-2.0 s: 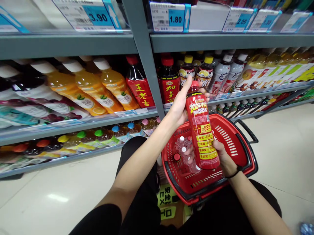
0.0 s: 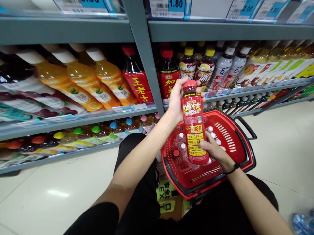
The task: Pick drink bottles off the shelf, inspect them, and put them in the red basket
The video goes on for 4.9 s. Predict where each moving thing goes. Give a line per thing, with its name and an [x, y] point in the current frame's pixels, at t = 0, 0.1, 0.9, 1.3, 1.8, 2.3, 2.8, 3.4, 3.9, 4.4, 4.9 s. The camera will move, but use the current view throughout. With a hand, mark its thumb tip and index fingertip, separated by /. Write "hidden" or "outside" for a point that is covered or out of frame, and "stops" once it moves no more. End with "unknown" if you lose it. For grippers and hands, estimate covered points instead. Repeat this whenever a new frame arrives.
right hand: [198, 143]/[191, 133] [197, 143]/[190, 133] [197, 143]/[189, 133] [197, 143]/[189, 133] [201, 128]/[188, 131] [200, 129]/[188, 131] [200, 129]/[189, 131] [199, 129]/[187, 130] stops

